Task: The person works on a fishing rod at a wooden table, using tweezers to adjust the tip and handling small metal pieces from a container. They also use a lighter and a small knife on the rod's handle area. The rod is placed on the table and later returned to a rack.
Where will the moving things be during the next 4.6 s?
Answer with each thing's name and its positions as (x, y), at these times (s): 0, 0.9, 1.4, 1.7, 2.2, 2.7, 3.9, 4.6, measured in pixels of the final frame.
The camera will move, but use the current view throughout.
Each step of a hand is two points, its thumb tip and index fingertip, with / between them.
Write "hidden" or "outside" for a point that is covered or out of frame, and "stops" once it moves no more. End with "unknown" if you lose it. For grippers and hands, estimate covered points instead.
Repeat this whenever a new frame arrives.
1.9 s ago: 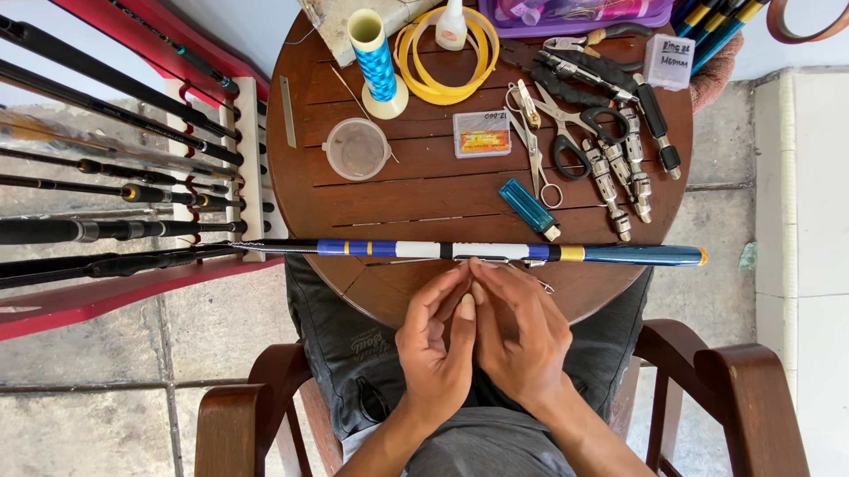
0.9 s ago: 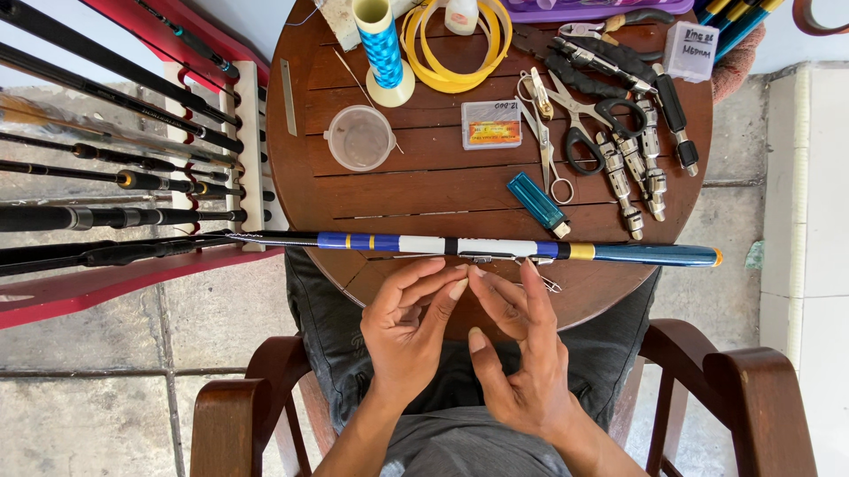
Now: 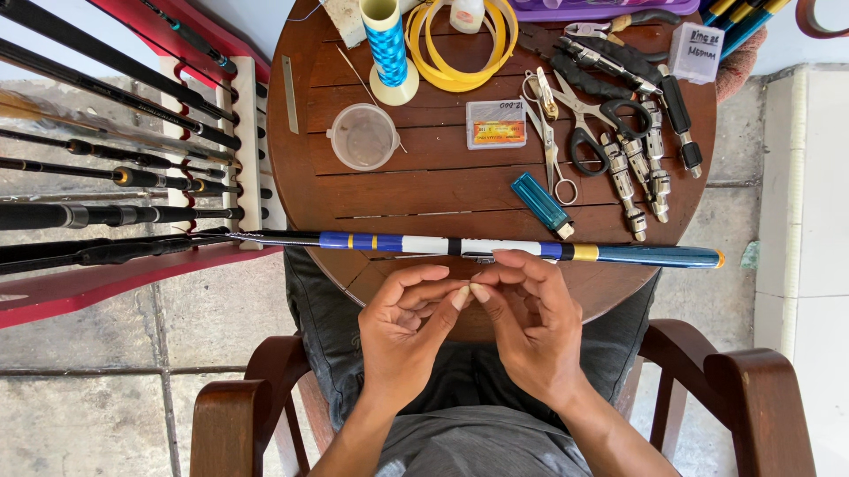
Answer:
small cutting pliers with black and cream handles: (617, 24) (617, 24) (617, 24) (617, 24) (626, 21) (733, 0) (532, 249) (565, 303)
left hand: (464, 300)/(446, 276) (438, 295)/(425, 278) (438, 291)/(424, 276) (444, 292)/(429, 275) (451, 288)/(436, 271) (472, 285)/(460, 263) (530, 308)/(534, 296) (512, 271)/(488, 224)
right hand: (478, 294)/(499, 258) (644, 153)/(655, 140) (718, 42)/(709, 33) (689, 31)/(701, 10) (667, 28)/(661, 4) (760, 23)/(774, 8) (518, 273)/(510, 236) (530, 299)/(499, 282)

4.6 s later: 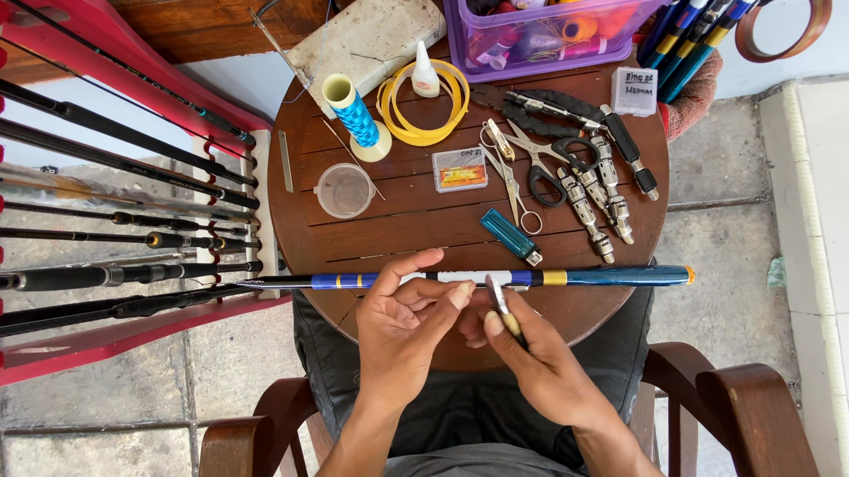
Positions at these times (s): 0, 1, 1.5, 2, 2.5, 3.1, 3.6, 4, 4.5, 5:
small cutting pliers with black and cream handles: (508, 319) (500, 322) (501, 323) (495, 326) (529, 259) (560, 82) (565, 88) stops
thin rod tip section: hidden hidden hidden hidden hidden hidden hidden (464, 355) (462, 273) (472, 245)
left hand: (466, 294)/(445, 255) (466, 294)/(446, 257) (464, 298)/(444, 259) (456, 302)/(437, 264) (424, 297)/(404, 262) (414, 341)/(401, 307) (437, 350)/(420, 311) (455, 365)/(439, 323) (406, 326)/(407, 309) (389, 314)/(396, 304)
right hand: (489, 320)/(465, 307) (479, 319)/(460, 302) (477, 318)/(467, 312) (465, 313)/(461, 315) (503, 257)/(490, 234) (557, 91)/(560, 72) (466, 345)/(449, 318) (460, 363)/(456, 342) (459, 265)/(456, 242) (435, 230)/(433, 215)

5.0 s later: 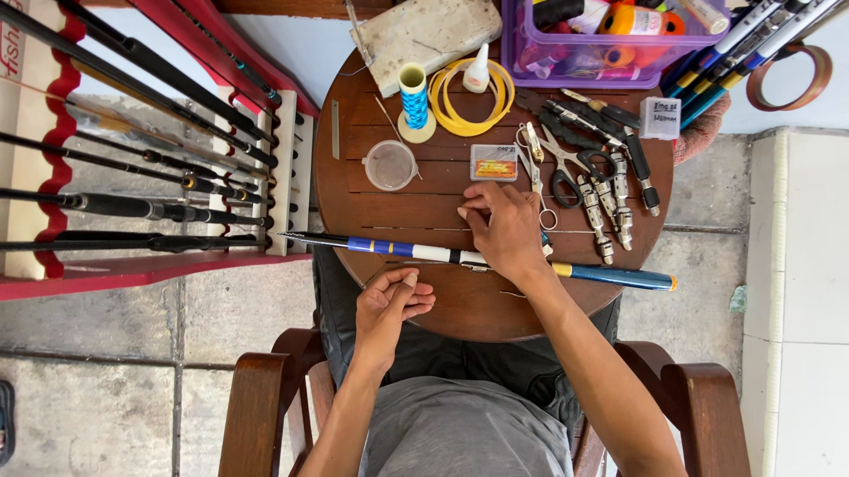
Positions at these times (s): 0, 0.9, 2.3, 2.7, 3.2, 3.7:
blue and white telescopic fishing rod: (470, 258) (466, 256) (377, 286) (326, 259) (330, 280) (445, 361)
left hand: (414, 280)/(418, 273) (397, 270)/(404, 267) (312, 231)/(321, 219) (275, 174)/(287, 161) (320, 162)/(337, 142) (487, 269)/(508, 246)
right hand: (465, 213)/(466, 199) (543, 277)/(555, 256) (468, 386)/(457, 355) (390, 408)/(394, 361) (391, 418)/(379, 377) (577, 235)/(549, 213)

